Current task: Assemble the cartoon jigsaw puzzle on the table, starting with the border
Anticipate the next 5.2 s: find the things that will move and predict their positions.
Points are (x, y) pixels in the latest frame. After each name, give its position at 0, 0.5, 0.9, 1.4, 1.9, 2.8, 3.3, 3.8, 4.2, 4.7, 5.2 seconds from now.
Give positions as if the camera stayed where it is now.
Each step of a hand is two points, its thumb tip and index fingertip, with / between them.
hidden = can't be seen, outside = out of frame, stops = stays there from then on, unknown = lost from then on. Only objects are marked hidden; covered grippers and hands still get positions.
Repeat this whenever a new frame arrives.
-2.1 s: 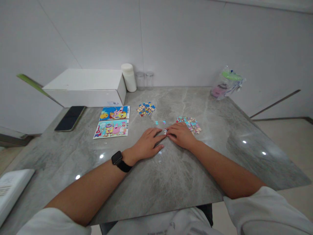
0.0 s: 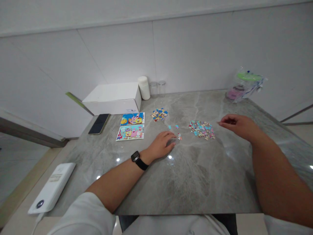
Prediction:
pale yellow-green puzzle piece: (218, 123) (173, 130) (172, 134) (171, 134) (171, 133) (182, 118) (170, 145) stops
left hand: (175, 144)/(178, 139) (168, 130)/(167, 133) (171, 133)/(169, 137) (170, 133)/(169, 137) (168, 131)/(167, 135) (159, 124)/(162, 130) (159, 127)/(159, 124) (161, 128)/(162, 126) (161, 127)/(162, 128) (162, 126)/(163, 134) (163, 127)/(164, 134)
right hand: (216, 124)/(220, 126) (175, 129)/(174, 131) (175, 134)/(173, 136) (173, 136)/(168, 132) (173, 135)/(171, 131) (182, 120)/(182, 118) (171, 147)/(171, 144) (171, 146)/(170, 143) (174, 138)/(173, 136) (209, 112)/(207, 114) (205, 131)/(201, 131)

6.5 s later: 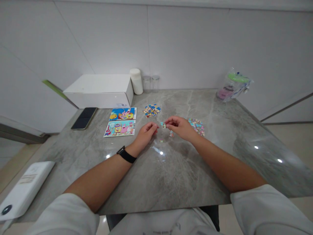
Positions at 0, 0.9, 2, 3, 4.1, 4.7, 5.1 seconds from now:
yellow-green patterned puzzle piece: (165, 125) (161, 129) (161, 129) (162, 131) hidden (158, 140) (158, 140)
left hand: (157, 125)/(157, 129) (160, 129)/(158, 132) (160, 129)/(158, 132) (160, 135)/(162, 130) (154, 144)/(157, 144) (154, 139)/(156, 140) (153, 135)/(152, 138)
right hand: (165, 127)/(165, 125) (164, 129)/(163, 127) (164, 132)/(161, 127) (163, 133)/(161, 129) (165, 142)/(165, 140) (174, 125)/(174, 125) (202, 114)/(200, 114)

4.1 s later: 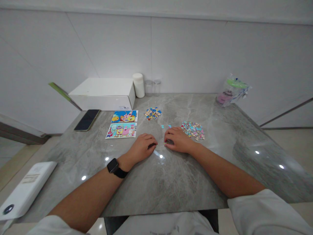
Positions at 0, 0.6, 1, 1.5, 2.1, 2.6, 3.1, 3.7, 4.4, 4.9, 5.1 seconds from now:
left hand: (155, 146)/(157, 146) (155, 142)/(157, 142) (154, 137)/(153, 140) (156, 128)/(148, 136) (156, 131)/(147, 138) (156, 131)/(150, 141) (157, 131)/(151, 141) (157, 132)/(152, 141) (158, 133)/(153, 143) stops
right hand: (165, 145)/(165, 142) (174, 128)/(174, 128) (202, 118)/(199, 118) (196, 126)/(194, 125) (199, 126)/(198, 125) (198, 121)/(197, 121) (201, 126)/(200, 125) (203, 123)/(201, 122) (202, 122)/(199, 121) (202, 122)/(201, 122) (204, 123)/(201, 123)

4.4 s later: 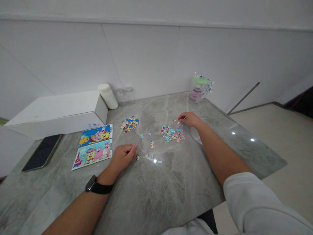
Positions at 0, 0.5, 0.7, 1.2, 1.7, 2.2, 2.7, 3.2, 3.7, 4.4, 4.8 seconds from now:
pink and white puzzle piece: (179, 121) (179, 121) (179, 121) (180, 123) (160, 123) (138, 139) (136, 143) (137, 142) (138, 143) (151, 136) (151, 139)
left hand: (136, 147)/(132, 158) (138, 147)/(134, 159) (138, 147)/(134, 159) (138, 147)/(134, 158) (138, 147)/(136, 159) (137, 144)/(137, 144) (135, 143)/(135, 145) (135, 142)/(134, 145) (138, 145)/(137, 148) (157, 168)/(157, 153) (157, 167)/(157, 151)
right hand: (181, 121)/(178, 121) (181, 122)/(180, 122) (182, 123)/(180, 123) (182, 127)/(180, 126) (159, 124)/(161, 123) (137, 139)/(140, 136) (136, 142)/(138, 141) (137, 137)/(139, 138) (139, 144)/(141, 142) (152, 136)/(151, 136) (153, 138)/(151, 139)

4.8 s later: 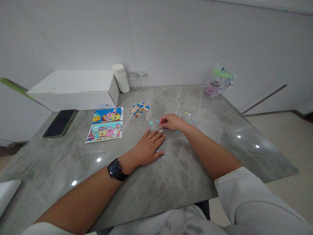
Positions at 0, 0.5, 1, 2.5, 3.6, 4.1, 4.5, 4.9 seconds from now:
right hand: (162, 126)/(160, 127) (161, 127)/(160, 127) (161, 127)/(160, 127) (164, 123)/(162, 123) (162, 127)/(161, 126) (162, 120)/(160, 119) (161, 122)/(159, 121) (161, 123)/(159, 123)

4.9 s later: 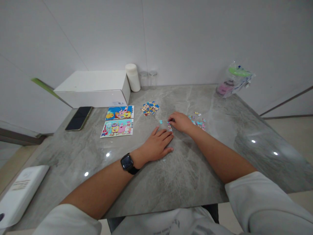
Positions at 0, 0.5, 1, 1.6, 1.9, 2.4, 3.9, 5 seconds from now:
left hand: (173, 150)/(174, 138) (173, 150)/(174, 138) (173, 150)/(174, 138) (173, 150)/(174, 139) (173, 150)/(174, 138) (173, 150)/(174, 139) (172, 148)/(173, 137) (162, 133)/(163, 126)
right hand: (170, 122)/(168, 122) (171, 122)/(169, 121) (174, 123)/(172, 121) (174, 124)/(173, 125) (174, 125)/(173, 125) (170, 123)/(169, 123) (169, 123)/(168, 123) (171, 133)/(167, 127)

